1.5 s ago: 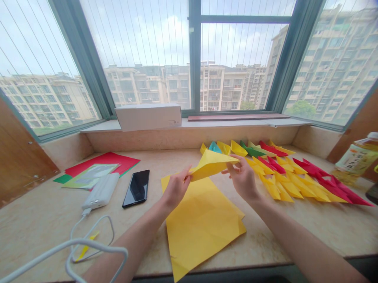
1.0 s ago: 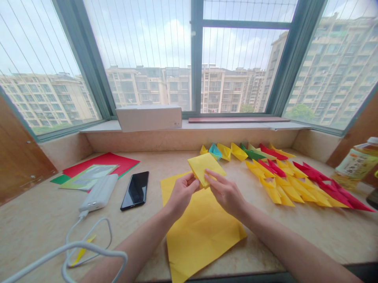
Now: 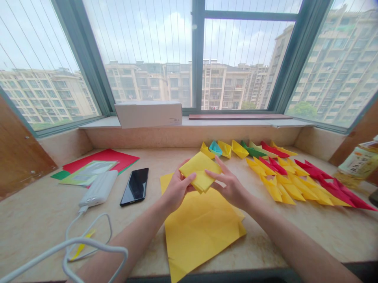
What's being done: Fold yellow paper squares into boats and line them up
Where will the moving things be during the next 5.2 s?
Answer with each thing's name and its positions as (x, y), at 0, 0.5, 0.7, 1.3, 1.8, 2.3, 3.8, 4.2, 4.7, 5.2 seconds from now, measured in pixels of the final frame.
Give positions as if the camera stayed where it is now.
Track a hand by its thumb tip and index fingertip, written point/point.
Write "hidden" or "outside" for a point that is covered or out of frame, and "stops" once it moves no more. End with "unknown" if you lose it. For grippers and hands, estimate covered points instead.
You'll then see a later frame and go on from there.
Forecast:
yellow folded paper boat: (200, 171) (205, 173) (207, 176) (207, 182) (206, 189) (196, 180) (202, 186) (203, 187) (203, 187) (206, 177)
left hand: (197, 174)/(191, 160) (202, 182)/(195, 165) (202, 184)/(198, 170) (198, 176)/(204, 180) (204, 181)/(203, 180) (190, 167)/(190, 171) (209, 185)/(215, 192) (203, 180)/(208, 188) (202, 179)/(203, 188) (205, 182)/(202, 178)
right hand: (212, 184)/(205, 172) (216, 176)/(210, 171) (218, 171)/(216, 174) (216, 171)/(214, 173) (210, 178)/(210, 174) (204, 183)/(200, 185) (205, 182)/(215, 188) (205, 186)/(208, 197) (203, 188)/(205, 209) (208, 182)/(207, 189)

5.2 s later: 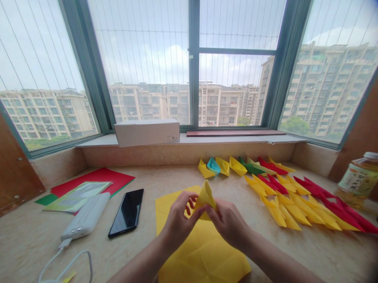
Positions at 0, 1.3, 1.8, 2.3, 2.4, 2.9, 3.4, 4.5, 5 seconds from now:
yellow folded paper boat: (205, 200) (209, 214) (206, 208) (204, 201) (205, 203) (204, 216) (203, 208) (205, 213) (207, 210)
left hand: (204, 207)/(201, 201) (205, 217)/(205, 213) (204, 211)/(201, 203) (204, 208)/(197, 193) (205, 210)/(201, 191) (204, 204)/(200, 211) (199, 209)/(206, 204) (209, 217)/(206, 204) (198, 203)/(195, 196)
right hand: (206, 207)/(206, 214) (213, 218)/(204, 205) unknown

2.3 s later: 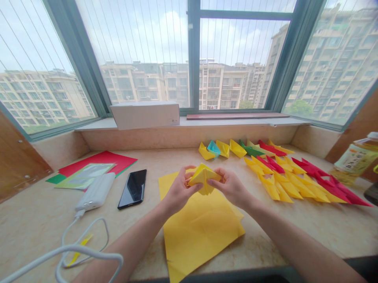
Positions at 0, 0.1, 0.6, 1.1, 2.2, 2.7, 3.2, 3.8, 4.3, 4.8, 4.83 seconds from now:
yellow folded paper boat: (204, 178) (204, 180) (203, 190) (202, 184) (204, 189) (206, 185) (209, 176) (211, 186) (215, 183) (211, 175) (211, 175)
left hand: (203, 184)/(197, 171) (205, 186)/(200, 169) (204, 181)/(200, 187) (199, 184)/(205, 180) (208, 191)/(205, 181) (198, 180)/(195, 174) (200, 180)/(191, 178) (207, 202)/(210, 178) (208, 195)/(215, 184) (206, 186)/(203, 180) (207, 187)/(204, 184)
right hand: (208, 181)/(212, 177) (208, 181)/(212, 172) (204, 184)/(205, 182) (213, 189)/(207, 192) (205, 187)/(205, 176) (214, 174)/(216, 171) (228, 162)/(232, 159) (227, 175)/(231, 171) (227, 174)/(233, 166) (211, 178)/(209, 178) (211, 178)/(210, 178)

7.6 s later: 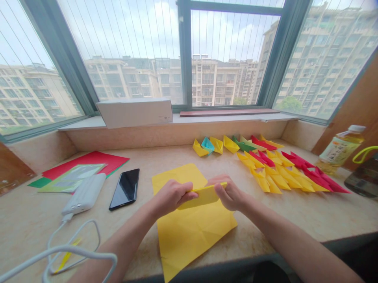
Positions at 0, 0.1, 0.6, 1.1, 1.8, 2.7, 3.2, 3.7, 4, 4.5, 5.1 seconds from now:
yellow folded paper boat: (202, 196) (202, 195) (201, 177) (195, 182) (197, 185) (198, 183) (197, 162) (186, 151) (186, 148) stops
left hand: (198, 194)/(184, 200) (197, 194)/(184, 200) (191, 182)/(193, 170) (184, 182)/(191, 185) (190, 185)/(195, 185) (193, 183)/(191, 192) (185, 178)/(186, 181) (185, 182)/(185, 189) (186, 183)/(186, 189) (186, 182)/(185, 189) (185, 182)/(186, 184)
right hand: (214, 186)/(216, 201) (214, 184)/(211, 199) (208, 170)/(202, 169) (199, 184)/(208, 197) (196, 189)/(211, 201) (194, 209)/(202, 203) (205, 175)/(209, 183) (188, 157)/(190, 160) (186, 155)/(189, 159) (186, 156)/(190, 162) (210, 175)/(214, 180)

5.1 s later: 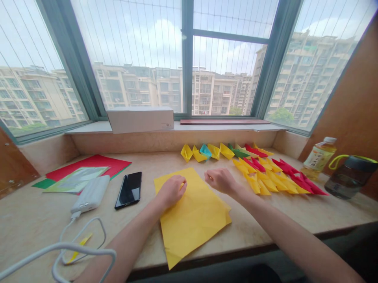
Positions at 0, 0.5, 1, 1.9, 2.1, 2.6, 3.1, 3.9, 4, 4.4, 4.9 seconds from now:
large creased yellow paper sheet: (190, 214) (193, 214) (197, 204) (200, 173) (201, 174) (205, 186) (201, 179) (203, 179) stops
left hand: (185, 184)/(186, 187) (182, 187)/(181, 185) (181, 180)/(180, 174) (183, 171)/(183, 167) (183, 171)/(181, 168) (184, 177)/(184, 173) (177, 174)/(181, 171) (178, 174)/(185, 171) (179, 175)/(185, 172) (178, 166)/(184, 162) (189, 174)/(187, 166)
right hand: (208, 178)/(212, 183) (210, 186)/(207, 188) (208, 183)/(202, 175) (218, 169)/(218, 165) (218, 171)/(217, 164) (219, 172)/(218, 171) (217, 173)/(216, 160) unknown

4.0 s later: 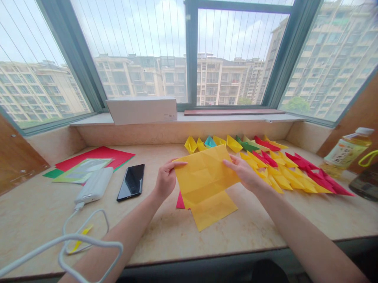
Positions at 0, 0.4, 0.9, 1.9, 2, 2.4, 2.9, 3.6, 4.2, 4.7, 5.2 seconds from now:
large creased yellow paper sheet: (206, 174) (207, 169) (205, 171) (208, 175) (209, 170) (199, 161) (194, 164) (199, 158) (197, 174) (203, 192) (198, 190)
left hand: (181, 168)/(187, 165) (179, 160)/(185, 155) (191, 168)/(189, 159) (194, 173)/(199, 165) (191, 169)/(192, 159) (187, 163)/(195, 160) (193, 170)/(195, 160) (199, 175)/(204, 169) (187, 165)/(186, 159) (198, 176)/(200, 166) (198, 176)/(200, 170)

